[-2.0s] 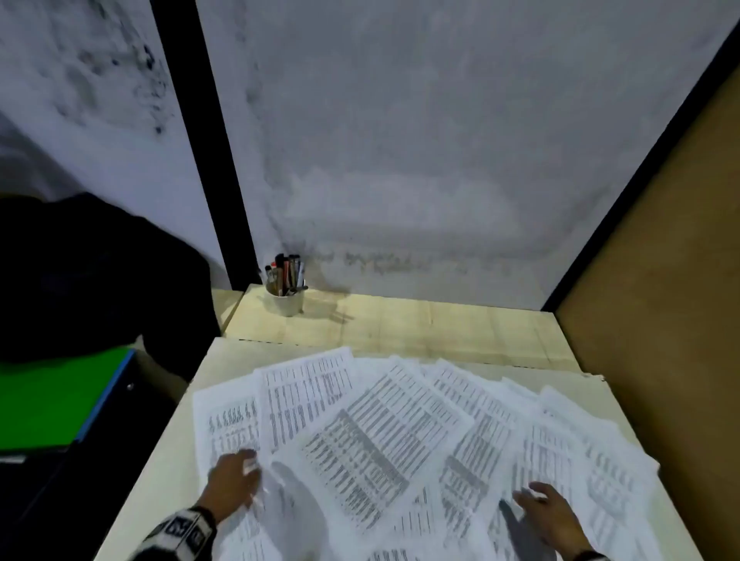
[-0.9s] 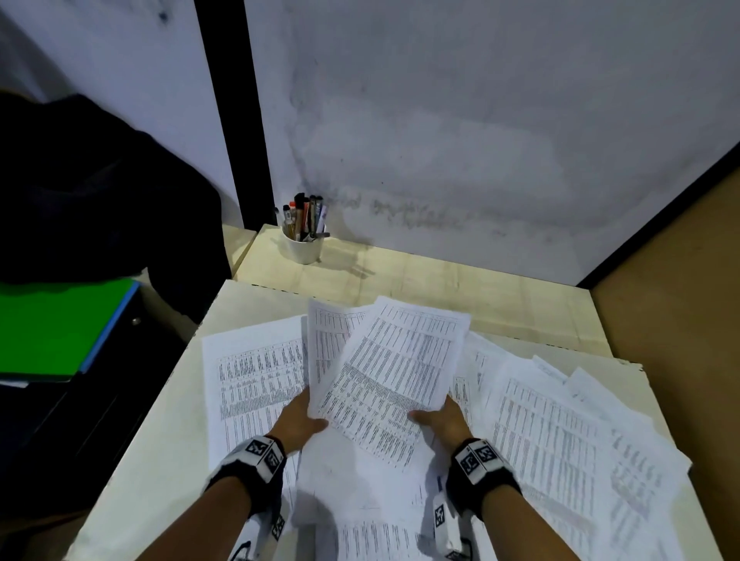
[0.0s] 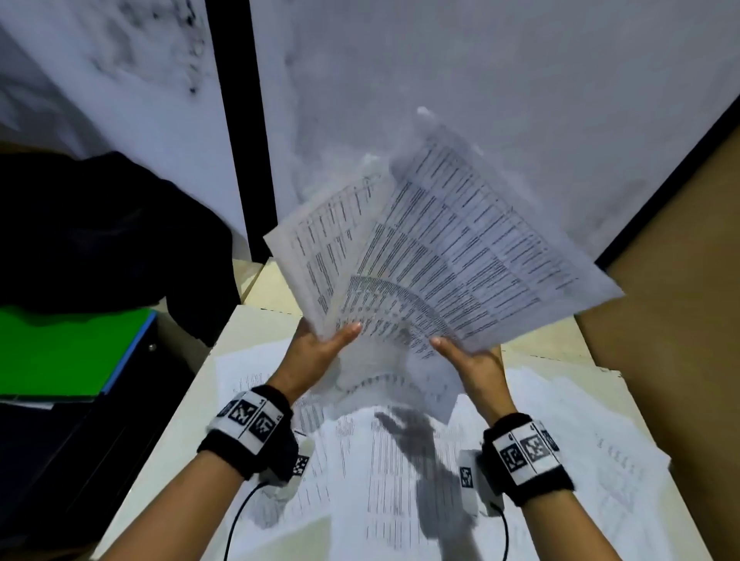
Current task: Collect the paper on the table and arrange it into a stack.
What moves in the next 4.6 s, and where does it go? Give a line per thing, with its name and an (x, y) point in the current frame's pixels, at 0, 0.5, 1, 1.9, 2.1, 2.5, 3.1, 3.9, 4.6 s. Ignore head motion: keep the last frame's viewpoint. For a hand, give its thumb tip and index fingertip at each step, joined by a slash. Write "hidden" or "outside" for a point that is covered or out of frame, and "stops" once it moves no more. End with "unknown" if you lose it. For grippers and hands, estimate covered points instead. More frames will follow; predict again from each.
stack of printed paper: (434, 266) (396, 375) (399, 372) (420, 358) (414, 357) (403, 374) (405, 379) (408, 375) (407, 393)
bunch of printed sheets: (572, 445) (572, 445) (572, 445) (572, 445) (556, 473) (550, 469) (592, 465) (649, 461) (550, 407)
left hand: (364, 320)/(350, 304) (364, 369)/(361, 341) (376, 366)/(360, 349) (377, 382)/(367, 401) (373, 383)/(365, 402) (363, 396)/(354, 416) (364, 401)/(358, 422) (369, 398)/(359, 417) (417, 386)/(435, 391)
right hand: (433, 342)/(444, 312) (427, 356)/(434, 323) (424, 360)/(432, 343) (559, 472)/(610, 498) (553, 478)/(626, 499) (550, 482)/(615, 502) (614, 452)/(612, 462) (664, 427)/(657, 430) (590, 392)/(578, 382)

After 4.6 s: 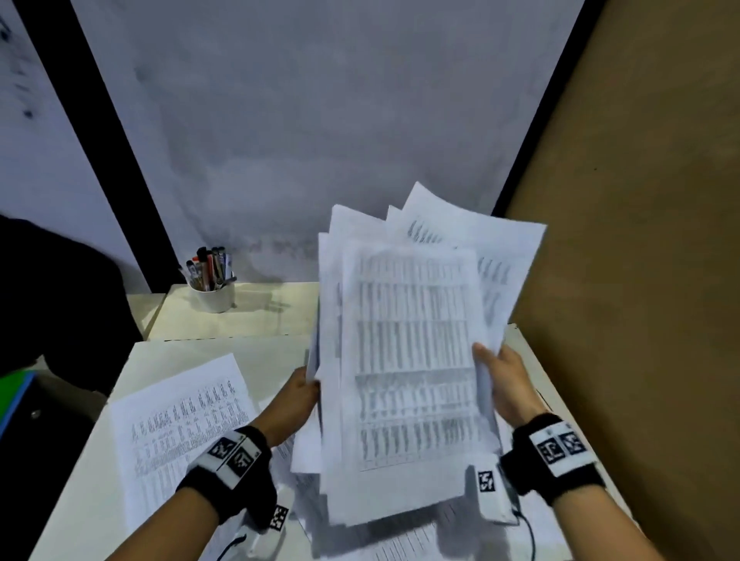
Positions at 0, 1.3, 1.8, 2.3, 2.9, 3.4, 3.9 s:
stack of printed paper: (314, 387) (369, 362) (369, 360) (330, 367) (315, 390) stops
bunch of printed sheets: hidden hidden hidden (445, 416) (432, 414) (427, 392) (466, 337)
left hand: (323, 378)/(339, 378) (329, 345)/(328, 330) (332, 372)/(327, 349) (289, 380)/(288, 395) (277, 409)/(270, 430) (277, 410)/(271, 430) (280, 405)/(280, 418)
right hand: (473, 346)/(465, 339) (409, 335)/(405, 317) (402, 345)/(402, 342) (498, 409)/(523, 411) (458, 448)/(491, 437) (455, 409)/(458, 412) (525, 339)/(510, 332)

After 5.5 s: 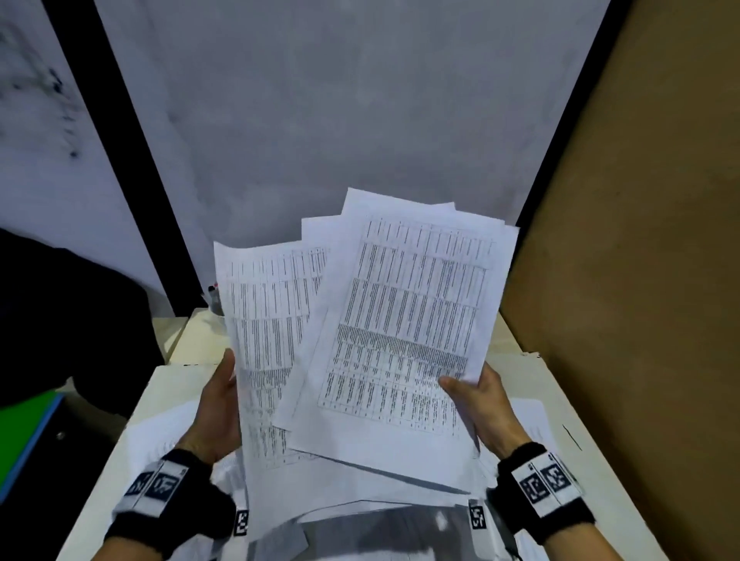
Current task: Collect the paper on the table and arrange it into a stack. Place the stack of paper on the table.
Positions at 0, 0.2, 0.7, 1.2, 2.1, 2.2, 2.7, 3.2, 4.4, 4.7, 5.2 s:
stack of printed paper: hidden hidden (376, 374) (372, 414) (372, 399) (372, 398) (370, 410) (391, 406) (387, 438) (426, 430) (468, 426)
printed paper sheet: (160, 440) (160, 440) (160, 440) (160, 440) (160, 440) (160, 440) (160, 440) (202, 489) (226, 482) (245, 472) (302, 482)
left hand: (231, 342)/(265, 347) (212, 335)/(263, 330) (332, 413)/(339, 382) (337, 394)/(336, 360) (309, 346)/(335, 331) (312, 346)/(336, 331) (328, 374)/(332, 368) (259, 481)/(239, 452) (201, 491)/(196, 498) (220, 476)/(220, 473) (308, 459)/(302, 471)
right hand: (439, 377)/(438, 354) (445, 370)/(446, 360) (413, 399)/(416, 377) (406, 387)/(407, 372) (439, 340)/(423, 363) (439, 341)/(423, 358) (412, 369)/(413, 363) (423, 408)/(429, 414) (419, 426)/(425, 434) (457, 418)/(461, 426) (498, 431)/(502, 439)

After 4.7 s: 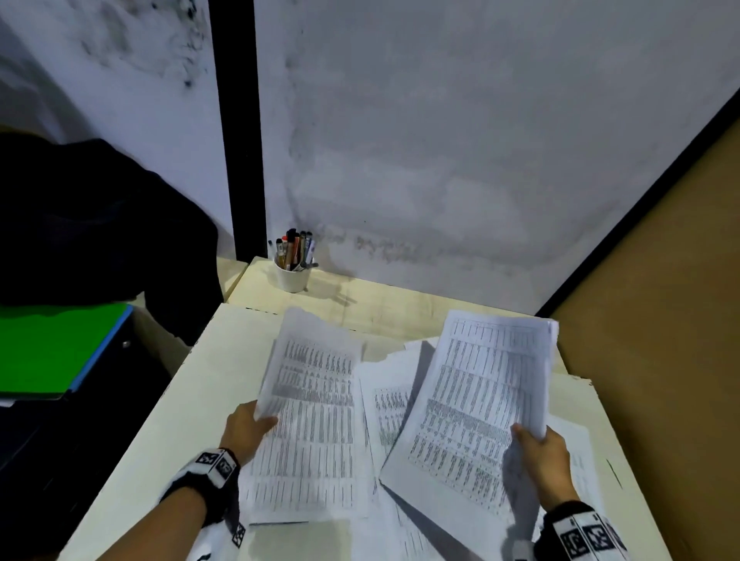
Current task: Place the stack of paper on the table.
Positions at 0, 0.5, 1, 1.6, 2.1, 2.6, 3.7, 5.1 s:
stack of printed paper: (480, 428) (524, 435) (562, 451) (521, 450) (560, 366) (529, 291) (446, 388) (368, 386)
printed paper sheet: (312, 422) (370, 446) (389, 451) (431, 415) (441, 338) (446, 384) hidden hidden
left hand: (274, 418)/(273, 415) (356, 425)/(349, 435) (381, 424)/(363, 420) (394, 393)/(393, 404) (362, 299)/(369, 296) (392, 328)/(389, 313) (424, 350)/(408, 315) (329, 390)/(319, 412)
right hand: (516, 425)/(518, 434) (558, 448)/(558, 457) (607, 477)/(603, 479) (577, 467)/(569, 464) (583, 412)/(575, 418) (530, 341)/(500, 348) (497, 358)/(492, 329) (567, 484)/(630, 515)

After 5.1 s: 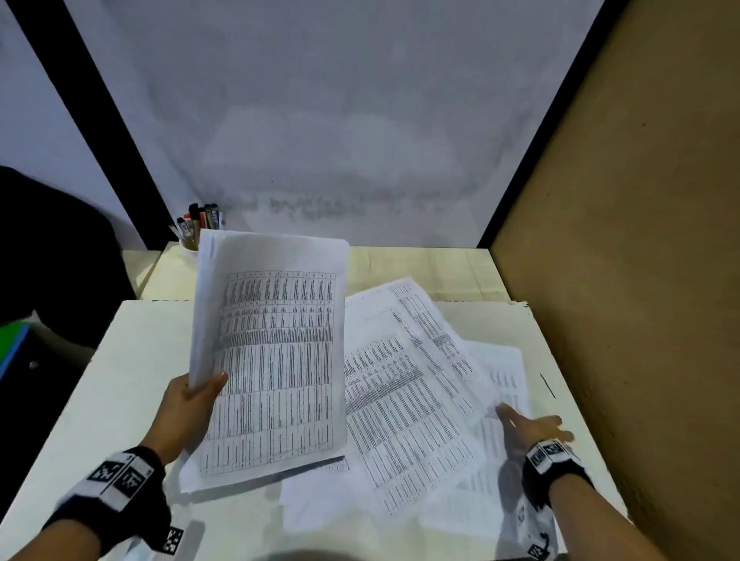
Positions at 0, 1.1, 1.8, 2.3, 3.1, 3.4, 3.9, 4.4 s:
stack of printed paper: (274, 359) (259, 357) (249, 352) (261, 349) (184, 377) (221, 349) (290, 296) (290, 348)
printed paper sheet: (491, 434) (402, 410) (365, 369) (380, 349) (223, 386) (191, 404) hidden hidden
left hand: (225, 373)/(222, 397) (214, 371)/(215, 390) (202, 371)/(198, 395) (214, 367)/(216, 391) (234, 336)/(253, 374) (217, 337)/(241, 356) (246, 346)/(242, 320) (216, 358)/(234, 310)
right hand: (498, 408)/(559, 423) (446, 399)/(455, 395) (393, 373)/(413, 363) (460, 335)/(468, 329) (408, 328)/(414, 311) (379, 332)/(376, 312) (335, 328)/(343, 311) (334, 335)/(344, 303)

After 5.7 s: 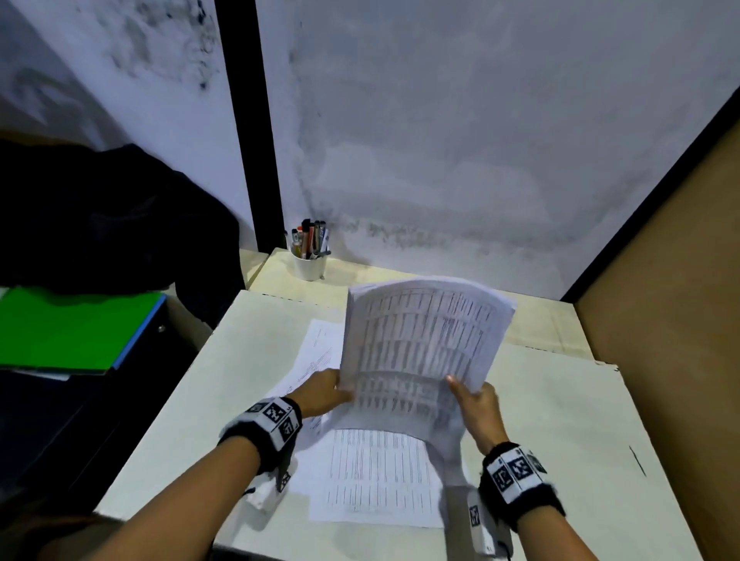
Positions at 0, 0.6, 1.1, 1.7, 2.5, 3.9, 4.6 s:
stack of printed paper: (414, 359) (479, 370) (478, 374) (426, 410) (403, 299) (400, 357) (376, 343)
bunch of printed sheets: (314, 364) (315, 377) (316, 370) (303, 321) (399, 259) hidden hidden
left hand: (358, 392)/(351, 382) (320, 409)/(281, 387) (318, 383)/(304, 383) (265, 317)/(262, 329) (345, 304)/(341, 273) (366, 293)/(373, 281) (335, 344)/(337, 342)
right hand: (448, 376)/(445, 379) (512, 376)/(515, 385) (507, 379)/(509, 387) (468, 402)/(467, 412) (482, 286)/(453, 292) (461, 296)/(451, 307) (419, 304)/(417, 308)

